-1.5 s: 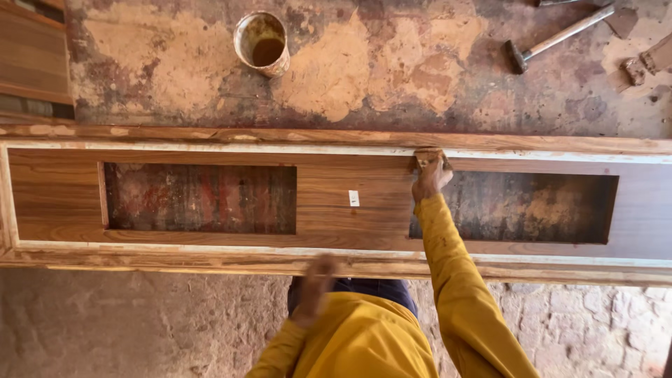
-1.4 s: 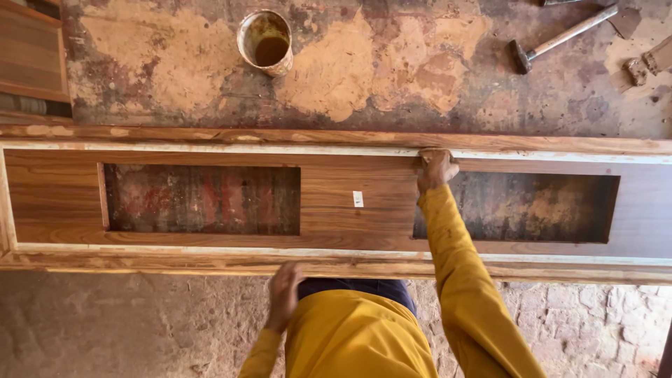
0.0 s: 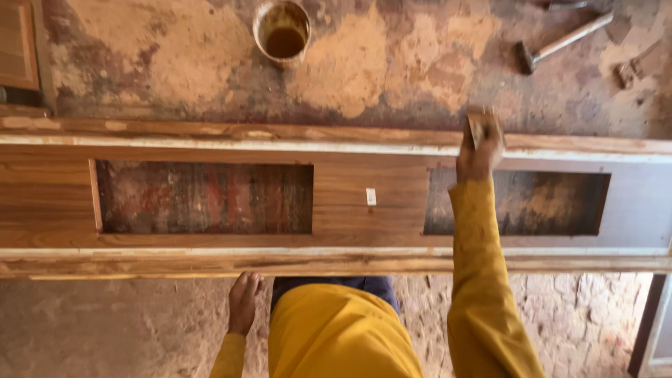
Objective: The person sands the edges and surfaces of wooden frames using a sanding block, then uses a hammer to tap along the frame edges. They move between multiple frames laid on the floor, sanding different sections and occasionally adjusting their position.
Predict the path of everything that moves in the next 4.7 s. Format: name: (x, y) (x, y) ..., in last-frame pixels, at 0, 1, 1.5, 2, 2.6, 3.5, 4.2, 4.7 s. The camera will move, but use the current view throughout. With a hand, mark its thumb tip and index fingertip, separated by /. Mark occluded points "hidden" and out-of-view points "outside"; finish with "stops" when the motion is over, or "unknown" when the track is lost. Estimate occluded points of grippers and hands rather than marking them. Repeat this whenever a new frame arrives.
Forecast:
putty-stained flat metal scraper: (478, 128) (450, 154) (438, 160) (435, 156) (479, 126) (453, 152) (393, 211) (346, 228)
left hand: (253, 272)/(261, 281) (256, 260)/(259, 272) (248, 261)/(251, 271) (249, 258)/(252, 268) (248, 256)/(252, 264) (251, 251)/(255, 260) (362, 238)/(362, 228) (348, 243)/(344, 243)
right hand: (482, 120)/(480, 114) (466, 150)/(463, 153) (447, 160)/(446, 166) (443, 151)/(445, 158) (491, 122)/(482, 115) (462, 149)/(464, 152) (402, 211)/(403, 203) (456, 158)/(477, 144)

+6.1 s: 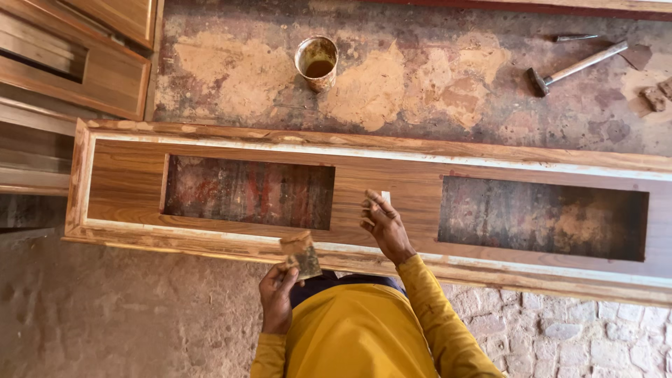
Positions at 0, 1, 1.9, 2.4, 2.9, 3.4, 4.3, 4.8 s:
putty-stained flat metal scraper: (301, 255) (218, 282) (268, 214) (238, 245) (189, 291) (170, 264) (70, 242) (141, 170)
left hand: (294, 266)/(295, 268) (201, 286)/(204, 287) (197, 239)/(204, 239) (28, 241)/(33, 243) (38, 247)/(38, 244) (16, 213)/(14, 210) (60, 99)/(69, 100) (183, 76)/(187, 73)
right hand: (372, 207)/(366, 194) (229, 268)/(231, 256) (266, 214)/(271, 202) (235, 251)/(239, 245) (193, 291)/(195, 285) (173, 262)/(175, 258) (69, 246)/(76, 242) (130, 170)/(143, 172)

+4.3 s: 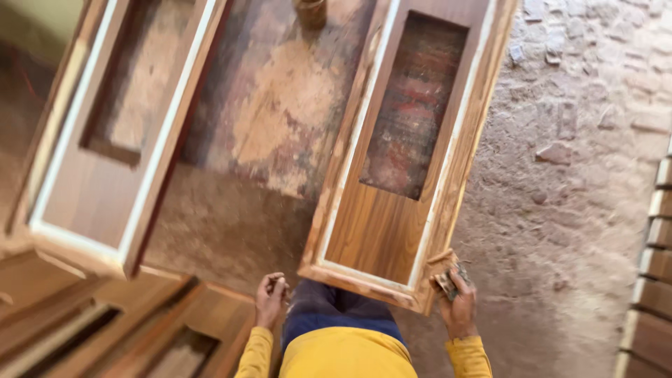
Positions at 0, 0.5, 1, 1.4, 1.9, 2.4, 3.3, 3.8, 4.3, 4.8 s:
putty-stained flat metal scraper: (448, 274) (386, 183) (387, 68) (395, 27) (372, 20) (397, 29) (406, 29) (389, 39) (382, 27) (405, 31)
left hand: (281, 278)/(281, 273) (287, 142)/(281, 141) (330, 55)/(324, 40) (330, 56)/(325, 39) (327, 61)/(323, 44) (328, 63)/(324, 47) stops
right hand: (453, 274)/(449, 269) (385, 193)/(389, 182) (385, 65)/(388, 64) (395, 21)/(395, 21) (369, 24)/(375, 9) (397, 29)/(394, 36) (407, 25)/(404, 31) (390, 38)/(386, 45) (384, 25)/(389, 20) (406, 27)/(401, 34)

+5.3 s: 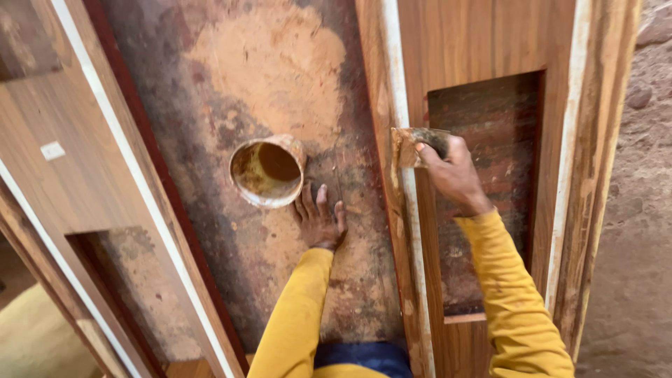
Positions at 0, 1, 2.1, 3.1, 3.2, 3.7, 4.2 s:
putty-stained flat metal scraper: (420, 146) (412, 214) (442, 226) (423, 244) (439, 250) (421, 266) (430, 257)
right hand: (424, 143)/(424, 154) (418, 223)/(416, 209) (448, 234)/(438, 220) (424, 247)/(410, 237) (444, 255)/(436, 237) (423, 277)/(418, 257) (435, 259)/(427, 257)

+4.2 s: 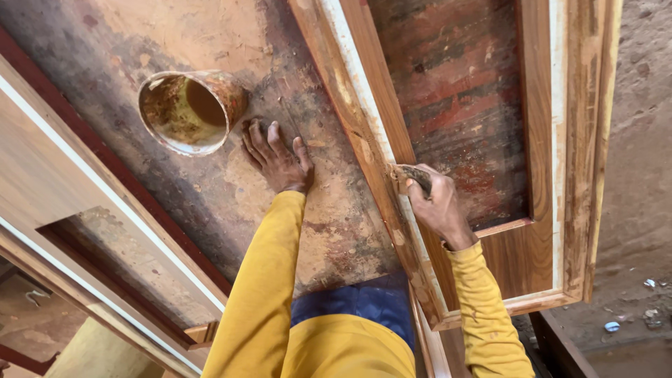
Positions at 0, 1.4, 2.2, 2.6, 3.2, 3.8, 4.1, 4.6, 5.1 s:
putty-stained flat metal scraper: (411, 180) (416, 160) (393, 153) (396, 123) (362, 142) (390, 116) (364, 112) (387, 120) (375, 81)
right hand: (415, 180)/(407, 181) (421, 163)/(410, 152) (396, 152)/(387, 140) (400, 126)/(391, 124) (365, 156)/(361, 126) (394, 118)/(387, 110) (369, 121)/(363, 96) (383, 120)/(372, 109) (380, 81)/(374, 81)

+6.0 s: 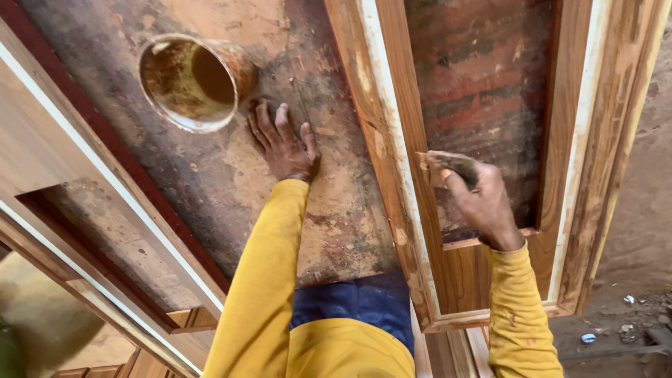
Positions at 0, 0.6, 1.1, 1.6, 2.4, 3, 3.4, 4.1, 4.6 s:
putty-stained flat metal scraper: (446, 169) (403, 109) (392, 112) (406, 169) (435, 262) (425, 238) (405, 231) (402, 220) (450, 240)
right hand: (449, 172)/(438, 154) (431, 123)/(395, 95) (423, 119)/(381, 94) (431, 180)/(395, 153) (454, 282)/(432, 246) (431, 250)/(430, 228) (402, 248)/(414, 215) (402, 237)/(412, 204) (450, 243)/(445, 222)

